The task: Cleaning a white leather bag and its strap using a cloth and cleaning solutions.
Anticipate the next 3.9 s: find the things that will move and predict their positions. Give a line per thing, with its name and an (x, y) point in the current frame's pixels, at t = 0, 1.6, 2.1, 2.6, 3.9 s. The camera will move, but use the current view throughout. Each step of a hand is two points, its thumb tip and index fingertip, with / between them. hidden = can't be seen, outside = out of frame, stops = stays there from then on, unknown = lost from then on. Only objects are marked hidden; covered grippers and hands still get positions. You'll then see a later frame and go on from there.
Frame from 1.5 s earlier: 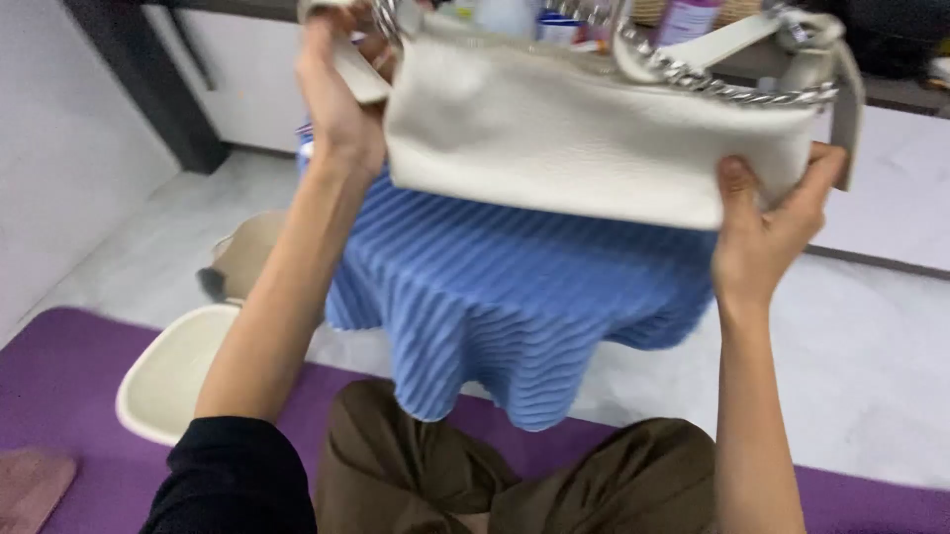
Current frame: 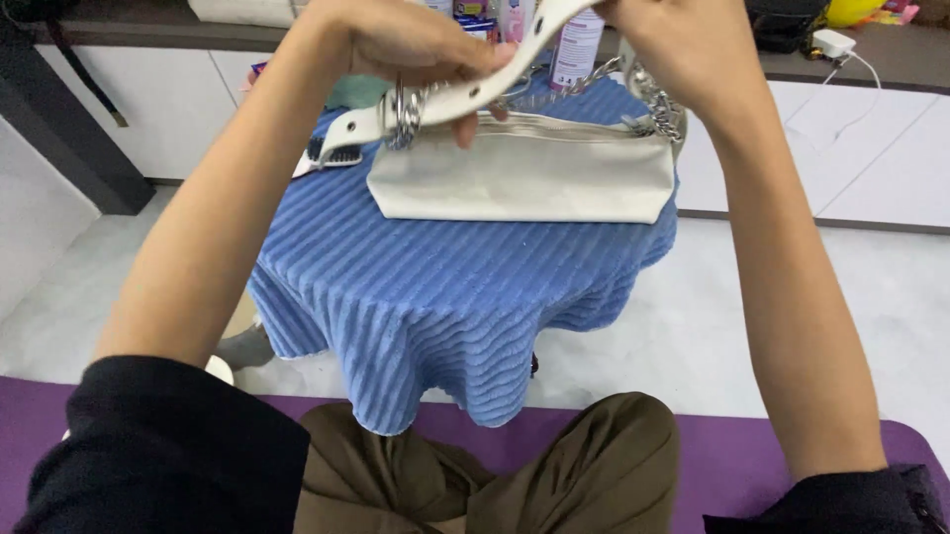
white leather bag with silver chain: (522, 175) (535, 173) (532, 176) (530, 179) (463, 198)
white leather strap with eyelets: (527, 52) (559, 74) (534, 54) (508, 33) (520, 5)
left hand: (509, 45)/(495, 104) (530, 91)/(524, 68) unknown
right hand: outside (573, 242)/(548, 225) (632, 101)/(693, 28) (740, 12)/(723, 42) outside

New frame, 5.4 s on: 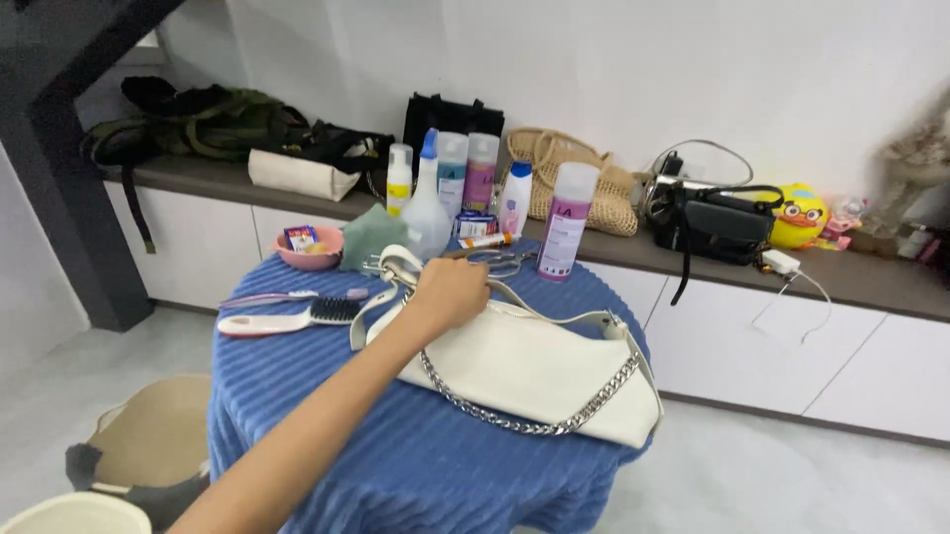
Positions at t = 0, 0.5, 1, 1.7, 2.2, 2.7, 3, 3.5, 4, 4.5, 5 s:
white leather bag with silver chain: (520, 368) (510, 362) (482, 360) (498, 437) (527, 403) (543, 378) (556, 352) (573, 332) (572, 333) (555, 305) (560, 297)
white leather strap with eyelets: (502, 292) (494, 286) (481, 218) (527, 259) (519, 356) (516, 313) (534, 283) (558, 231) (555, 290) (535, 386) (535, 382)
left hand: (482, 285)/(469, 286) (473, 280)/(470, 276) (461, 224)/(462, 224) (490, 238)/(529, 231) (421, 380)/(411, 358) (411, 338)/(413, 328) (434, 300)/(431, 287) (512, 211)/(496, 228) (535, 257)/(531, 279) (482, 299)/(464, 300) (475, 290)/(448, 303)

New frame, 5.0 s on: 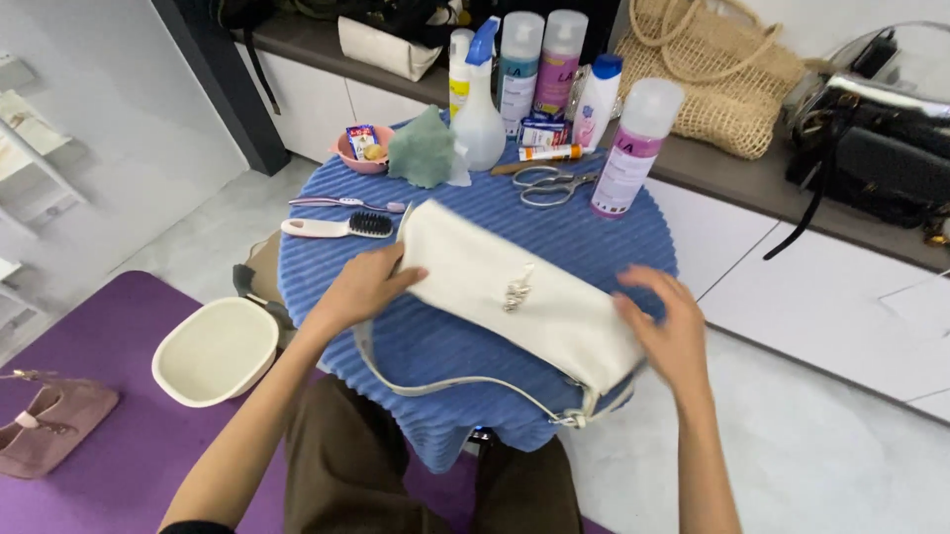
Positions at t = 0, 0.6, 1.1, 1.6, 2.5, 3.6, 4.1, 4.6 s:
white leather bag with silver chain: (517, 297) (591, 257) (561, 298) (505, 316) (506, 305) (484, 309) (487, 315) (502, 344)
white leather strap with eyelets: (453, 384) (493, 148) (520, 155) (532, 248) (513, 220) (505, 253) (518, 268) (528, 309)
left hand: (424, 272)/(404, 275) (479, 192)/(473, 144) (501, 284)/(517, 267) (480, 290)/(497, 287) (408, 213)/(411, 219) (417, 220)/(415, 224) (395, 236)/(398, 205) (493, 328)/(498, 311)
right hand: (614, 300)/(619, 282) (619, 279)/(605, 261) (556, 325)/(569, 298) (584, 332)/(581, 324) (415, 236)/(421, 226) (581, 293)/(566, 300) (588, 347)/(580, 310) (529, 369)/(524, 370)

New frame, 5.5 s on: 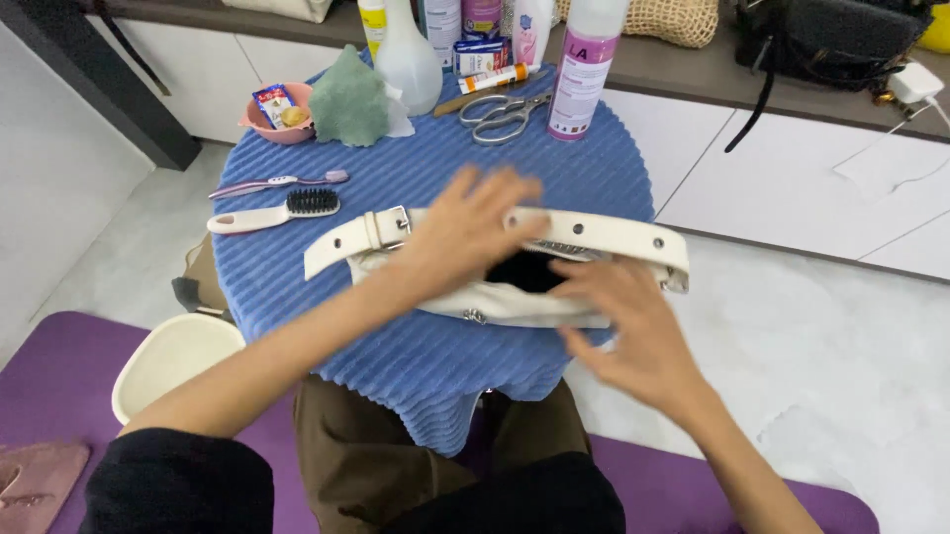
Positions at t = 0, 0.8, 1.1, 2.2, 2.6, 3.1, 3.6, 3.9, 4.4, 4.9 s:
white leather bag with silver chain: (502, 297) (512, 309) (492, 300) (496, 281) (476, 288) (486, 282) (489, 280) (487, 277) (490, 278) (480, 285)
white leather strap with eyelets: (549, 225) (483, 250) (500, 243) (514, 206) (535, 209) (502, 221) (485, 221) (482, 208) (473, 206) (482, 203)
left hand: (513, 230)/(544, 217) (604, 283)/(600, 268) (554, 273)/(561, 278) (366, 245)/(363, 210) (381, 276)/(383, 219) (309, 268)/(309, 253) (328, 259)/(328, 249) (359, 257)/(357, 243) (333, 244)/(354, 248) (333, 237)/(357, 245)
right hand: (567, 330)/(556, 303) (637, 314)/(632, 278) (634, 294)/(634, 269) (671, 223)/(646, 237) (404, 233)/(404, 185) (359, 282)/(348, 238) (351, 280)/(342, 241) (356, 285)/(360, 246) (342, 280)/(371, 267) (353, 246)/(383, 263)

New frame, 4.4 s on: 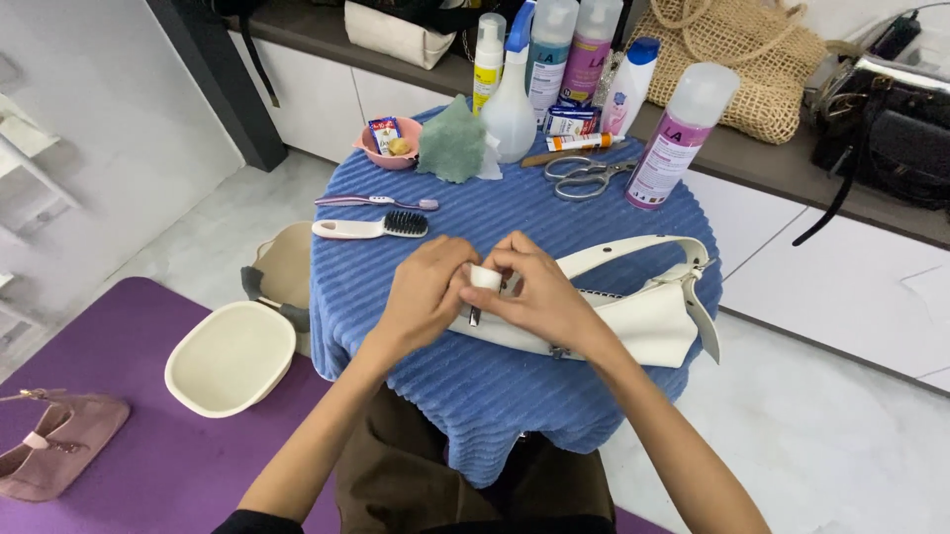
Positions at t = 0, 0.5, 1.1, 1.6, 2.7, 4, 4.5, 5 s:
white leather bag with silver chain: (601, 323) (590, 327) (571, 327) (568, 330) (565, 329) (582, 323) (591, 326) (595, 332)
white leather strap with eyelets: (597, 254) (606, 253) (608, 250) (601, 274) (583, 259) hidden (645, 256) (600, 233)
left hand: (463, 265)/(476, 271) (465, 259)/(478, 269) (487, 282)/(482, 271) (436, 246)/(463, 242) (437, 267)/(474, 252) (819, 347)/(789, 264) (764, 321)/(775, 286) (754, 295)/(739, 253)
right hand: (463, 299)/(484, 291) (480, 270)/(496, 289) (541, 214)/(523, 233) (482, 294)/(488, 282) (464, 291)/(486, 272) unknown

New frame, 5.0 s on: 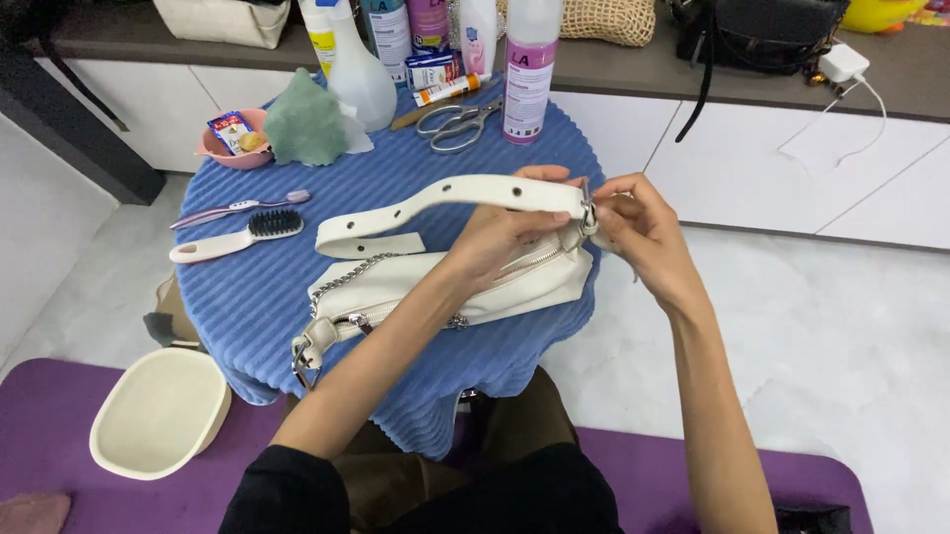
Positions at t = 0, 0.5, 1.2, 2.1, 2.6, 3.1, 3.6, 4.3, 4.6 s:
white leather strap with eyelets: (430, 194) (396, 194) (385, 197) (372, 250) (419, 262) (435, 256) (449, 261) (362, 268) (362, 265)
left hand: (573, 218)/(563, 181) (529, 197)/(532, 227) (523, 195)/(528, 224) (512, 239)/(507, 224) (519, 215)/(508, 223) (522, 209)/(507, 211) (508, 184)/(525, 159) (496, 248)/(516, 220) (490, 243)/(507, 218)
right hand: (595, 209)/(594, 195) (552, 215)/(542, 204) (541, 243)/(547, 199) (513, 260)/(518, 218) (513, 244)/(519, 207) (516, 238)/(525, 200) (544, 218)/(535, 190) (569, 212)/(551, 207) (563, 213)/(532, 211)

